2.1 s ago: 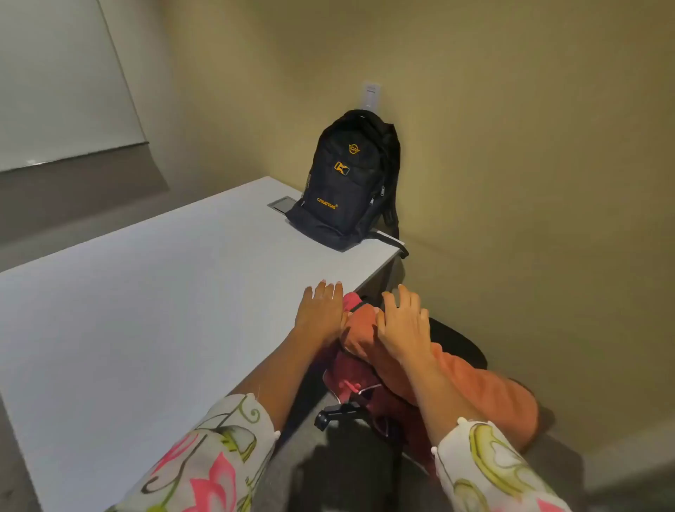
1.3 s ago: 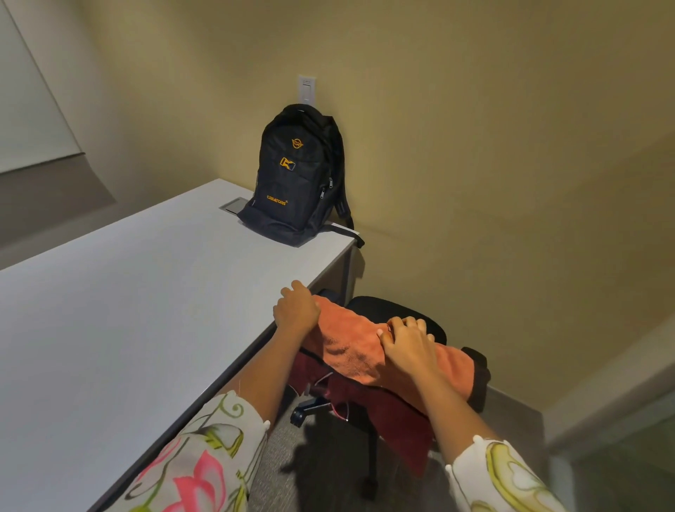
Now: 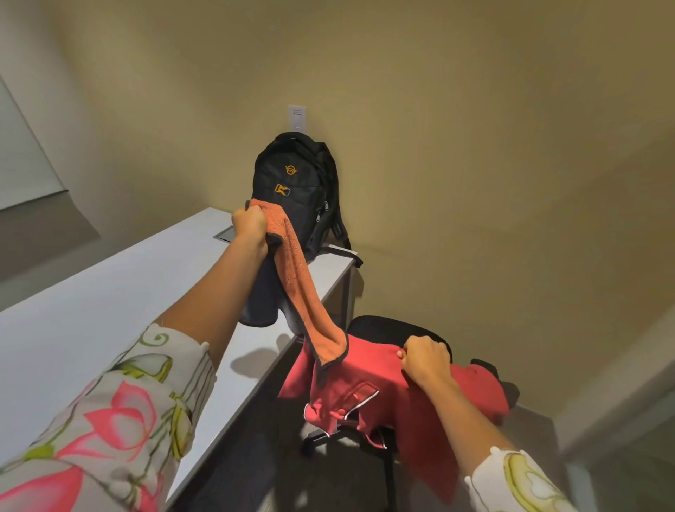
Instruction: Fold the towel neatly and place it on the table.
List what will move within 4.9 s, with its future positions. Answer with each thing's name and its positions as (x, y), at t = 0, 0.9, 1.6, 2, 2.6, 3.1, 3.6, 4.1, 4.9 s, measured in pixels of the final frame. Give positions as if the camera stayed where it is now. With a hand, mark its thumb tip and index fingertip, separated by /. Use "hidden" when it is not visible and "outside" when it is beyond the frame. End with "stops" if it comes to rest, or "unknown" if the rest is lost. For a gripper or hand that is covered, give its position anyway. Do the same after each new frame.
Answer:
orange and grey towel: (292, 277) (163, 267) (3, 263) outside (3, 260) (51, 280) (40, 294) (49, 290) (29, 287)
red shirt: (395, 393) (283, 287) (118, 252) (68, 235) (69, 264) (91, 284) stops
left hand: (255, 214)/(256, 212) (148, 177)/(159, 178) outside outside outside (14, 258)/(19, 261) (36, 301)/(31, 302) (48, 299)/(41, 302) outside
right hand: (403, 347)/(410, 349) (251, 167)/(268, 192) (57, 107)/(57, 117) outside (14, 188)/(5, 185) (57, 249)/(53, 250) (51, 289)/(55, 279) (51, 272)/(43, 269) (5, 244)/(27, 246)

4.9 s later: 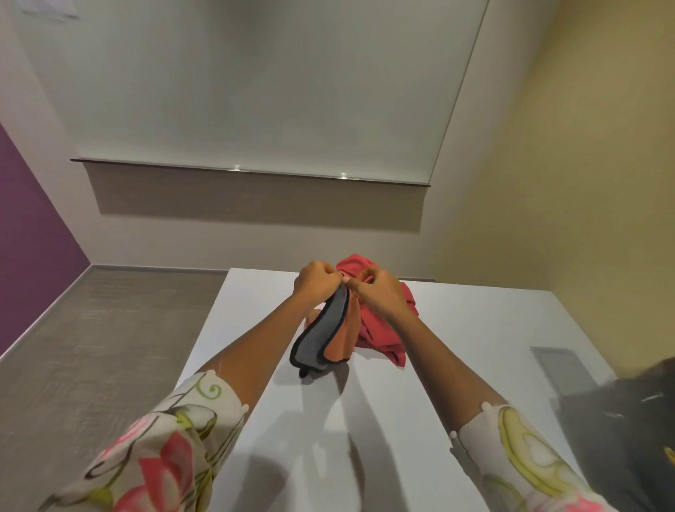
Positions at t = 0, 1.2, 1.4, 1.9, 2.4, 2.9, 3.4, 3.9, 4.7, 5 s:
orange and grey towel: (329, 331) (367, 376) (360, 367) (367, 327) (337, 429) (337, 486) stops
left hand: (336, 276)/(337, 277) (318, 312)/(306, 301) (305, 286)/(300, 278) (283, 252)/(297, 246) (269, 460)/(288, 456) outside (301, 419)/(304, 398) (301, 407)/(285, 376) (339, 442)/(329, 402) (346, 471)/(340, 426)
right hand: (346, 279)/(360, 287) (457, 300)/(444, 291) (471, 319)/(462, 310) (484, 288)/(462, 273) (449, 505)/(436, 505) outside (381, 435)/(384, 419) (390, 414)/(402, 392) (360, 436)/(375, 411) (354, 462)/(367, 432)

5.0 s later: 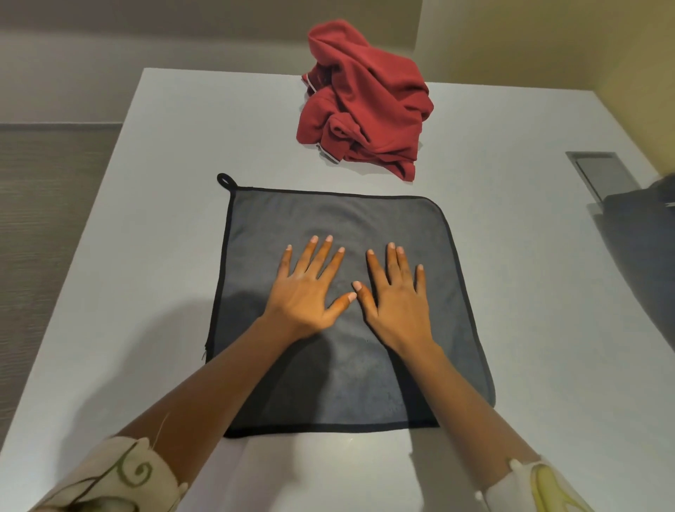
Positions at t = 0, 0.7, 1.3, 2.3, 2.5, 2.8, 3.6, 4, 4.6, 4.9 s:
orange and grey towel: (344, 308) (343, 295) (341, 279) (343, 249) (343, 231) (340, 240) (344, 242) (344, 248) stops
left hand: (350, 293)/(336, 247) (324, 408)/(331, 391) (271, 318)/(269, 326) (234, 202)/(234, 209) (228, 182)/(226, 185) (238, 195)/(230, 192) (284, 244)/(264, 216) (303, 243)/(281, 214) (315, 249)/(304, 212) (290, 244)/(277, 210)
right hand: (359, 283)/(373, 251) (383, 422)/(378, 396) (445, 344)/(443, 343) (462, 218)/(458, 223) (462, 212)/(458, 214) (457, 215)/(455, 219) (461, 233)/(472, 237) (420, 225)/(427, 224) (402, 234)/(413, 212) (407, 233)/(417, 213)

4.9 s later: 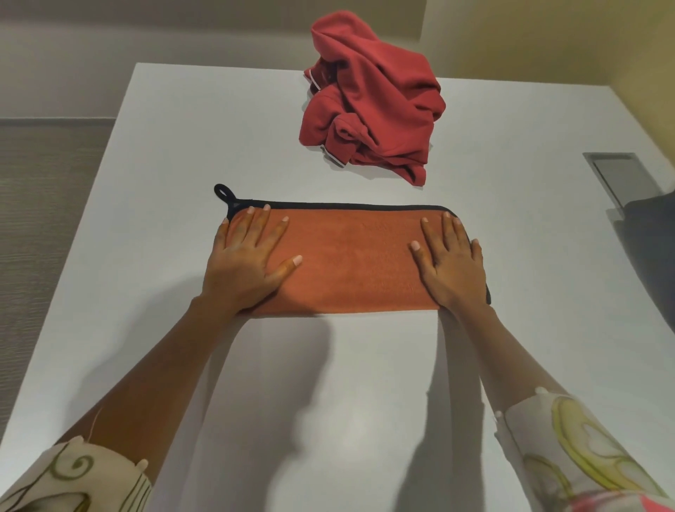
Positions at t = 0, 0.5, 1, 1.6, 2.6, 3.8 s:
orange and grey towel: (353, 259) (353, 259) (352, 272) (354, 276) (275, 277) (250, 287)
left hand: (294, 256)/(280, 219) (299, 268)/(284, 229) (301, 271)/(283, 233) (301, 272)/(283, 231) (281, 252)/(287, 235) (237, 255)/(227, 211)
right hand: (419, 243)/(429, 220) (422, 255)/(433, 230) (461, 277)/(481, 284) (467, 270)/(476, 267) (307, 243)/(300, 238) (299, 248)/(316, 219)

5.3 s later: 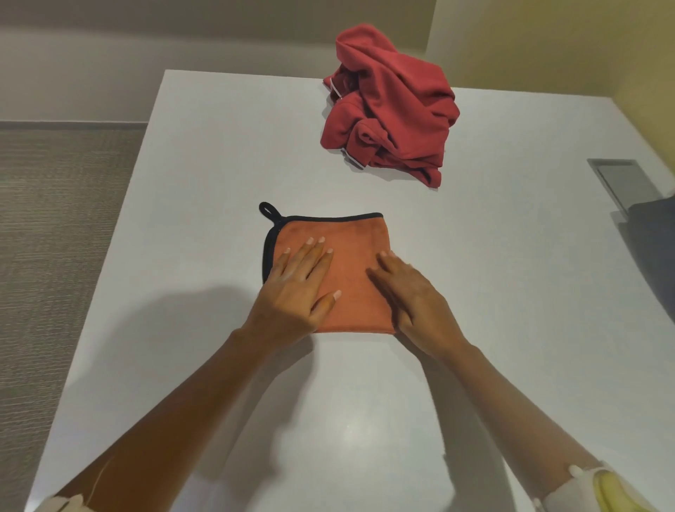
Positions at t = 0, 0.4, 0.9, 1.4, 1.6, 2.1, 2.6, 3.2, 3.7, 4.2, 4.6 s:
orange and grey towel: (332, 273) (332, 273) (332, 272) (301, 260) (292, 268) (290, 265) (290, 265) (299, 265) (314, 297) (331, 314) (377, 297)
left hand: (333, 289)/(324, 250) (344, 326)/(336, 276) (349, 306)/(345, 274) (303, 225)/(310, 236) (291, 231)/(299, 230) (278, 225)/(272, 195) (285, 241)/(283, 209) (284, 253)/(254, 234) (310, 264)/(318, 257) (320, 299)/(315, 272) (350, 288)/(356, 272)
right hand: (400, 295)/(374, 264) (404, 299)/(391, 268) (372, 265)/(376, 269) (284, 266)/(286, 267) (314, 252)/(304, 243) (284, 265)/(300, 235) (273, 272)/(295, 234) (294, 262)/(319, 241) (349, 284)/(347, 288) (361, 303)/(359, 278) (419, 296)/(419, 272)

